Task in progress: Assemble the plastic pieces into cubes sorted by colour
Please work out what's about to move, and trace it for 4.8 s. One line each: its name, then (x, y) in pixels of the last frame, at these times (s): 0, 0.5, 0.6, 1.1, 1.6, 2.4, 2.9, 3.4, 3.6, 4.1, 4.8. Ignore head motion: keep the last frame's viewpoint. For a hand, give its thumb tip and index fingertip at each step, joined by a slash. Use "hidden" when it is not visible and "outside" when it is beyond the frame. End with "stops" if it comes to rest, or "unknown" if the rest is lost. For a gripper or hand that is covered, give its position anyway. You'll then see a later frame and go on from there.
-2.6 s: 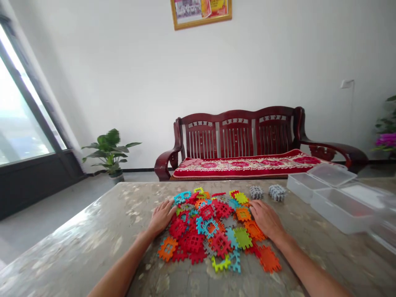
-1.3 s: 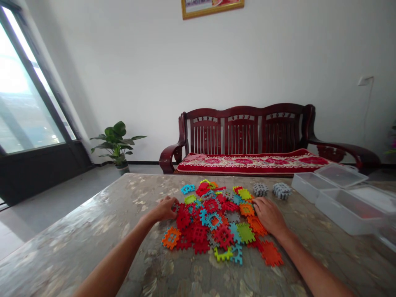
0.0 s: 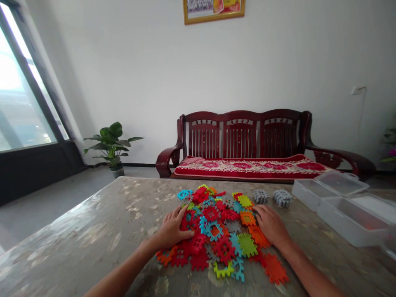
small red plastic tile: hidden hidden hidden hidden hidden hidden hidden (238, 215) (238, 215) (247, 215) (250, 215)
orange plastic lattice tile: (247, 218) (247, 218) (247, 218) (248, 216) (243, 204) (233, 214) hidden hidden hidden hidden hidden
lime green plastic frame tile: (223, 268) (223, 268) (223, 268) (223, 268) (223, 268) (223, 268) (225, 246) stops
large orange plastic frame tile: (166, 254) (173, 244) stops
left hand: (191, 233)/(187, 205) (185, 203)/(184, 196) (177, 199)/(176, 194) (172, 204)/(173, 199) stops
right hand: (258, 215)/(251, 210) (257, 213)/(252, 208) (254, 215)/(251, 207) (252, 218)/(249, 207) (247, 203)/(245, 196) outside/(213, 245) (237, 243)/(225, 233) (243, 208)/(240, 199) (256, 206)/(251, 199) (252, 217)/(249, 208) (251, 218)/(248, 208)

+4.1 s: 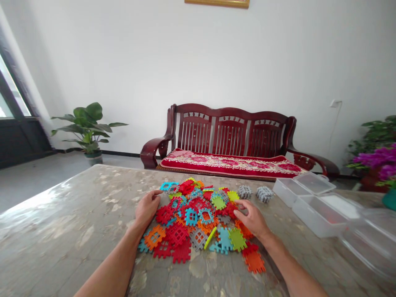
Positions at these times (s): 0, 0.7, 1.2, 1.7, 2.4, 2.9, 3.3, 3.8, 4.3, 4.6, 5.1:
small red plastic tile: (231, 209) (235, 209) (246, 201) (253, 207) (256, 208) (255, 208) (258, 209) (258, 209) (258, 209) hidden hidden
small red plastic tile: (209, 196) (209, 196) (209, 196) (209, 196) (209, 196) (209, 196) (209, 196) (209, 195) (209, 196) (244, 198) (258, 207)
right hand: (236, 211)/(234, 202) (235, 212)/(233, 202) (244, 205)/(246, 197) (252, 208)/(256, 198) (254, 208)/(259, 205) (251, 206)/(249, 201) (220, 203)/(216, 195) (211, 201)/(212, 195) (213, 199)/(213, 192) (246, 202)/(247, 195) (258, 209)/(263, 201)

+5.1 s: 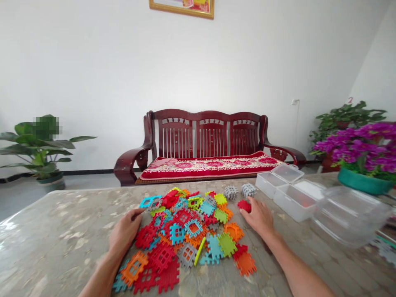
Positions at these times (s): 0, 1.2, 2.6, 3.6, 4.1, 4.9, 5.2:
small red plastic tile: (244, 205) (258, 206) (260, 208) hidden hidden hidden hidden
small red plastic tile: (209, 220) (209, 220) (209, 218) (251, 200) (261, 206) (258, 203) (260, 207)
right hand: (244, 208)/(248, 198) (259, 209)/(262, 202) (214, 223)/(207, 209) (254, 206)/(248, 192) (262, 206)/(260, 196) (252, 201)/(252, 194) (230, 210)/(228, 203)

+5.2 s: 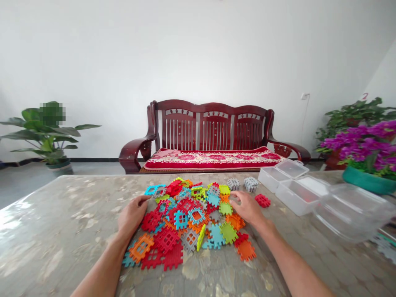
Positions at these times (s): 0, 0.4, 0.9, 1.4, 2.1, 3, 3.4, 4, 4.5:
small red plastic tile: hidden hidden hidden (201, 213) (202, 217) (242, 203) (246, 197) (262, 198) (262, 199)
right hand: (232, 201)/(230, 195) (225, 204)/(220, 198) (201, 210)/(191, 198) (203, 204)/(192, 190) (202, 205)/(191, 191) (243, 205)/(242, 193) (246, 199)/(247, 189) (259, 200)/(266, 190) (260, 200)/(265, 196)

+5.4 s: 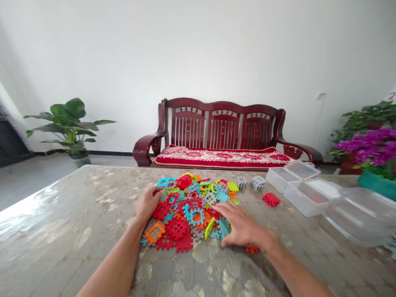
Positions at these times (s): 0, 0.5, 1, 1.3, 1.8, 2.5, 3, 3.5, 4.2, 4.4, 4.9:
red plastic window tile: hidden hidden hidden hidden hidden hidden hidden hidden (168, 193) (166, 189) (172, 178)
left hand: (159, 193)/(162, 189) (159, 193)/(162, 189) (159, 192)/(162, 189) (159, 192)/(162, 190) (158, 193)/(162, 189) (158, 193)/(162, 189) (158, 192)/(162, 189) (176, 199)/(171, 191) (172, 198)/(170, 187) (169, 196)/(167, 184) (178, 181)/(172, 172)
right hand: (222, 249)/(212, 208) (223, 218)/(216, 213) (207, 185)/(207, 180) (224, 199)/(224, 182) (237, 232)/(230, 207) (233, 225)/(232, 208) (235, 218)/(235, 208) (222, 187)/(222, 185) (235, 199)/(232, 197) stops

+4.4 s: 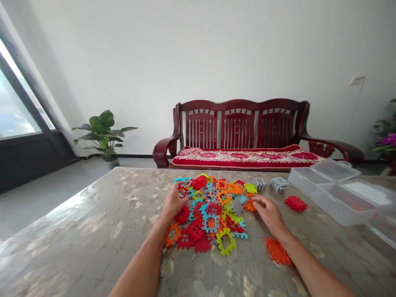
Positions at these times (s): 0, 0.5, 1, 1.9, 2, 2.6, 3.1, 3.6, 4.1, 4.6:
large orange plastic frame tile: (173, 234) (173, 234) (173, 234) (173, 234) (173, 234) (173, 234) (173, 234) (179, 236) (177, 223) (170, 223)
red plastic window tile: (183, 190) (188, 179) (195, 182) hidden hidden hidden hidden hidden hidden hidden
left hand: (186, 196)/(184, 184) (194, 182)/(187, 173) (194, 201)/(194, 190) (187, 232)/(188, 213) (187, 232)/(188, 213) (185, 216)/(185, 204) (197, 187)/(191, 175) (183, 255)/(189, 211) (183, 225)/(187, 214) (176, 206)/(177, 207)

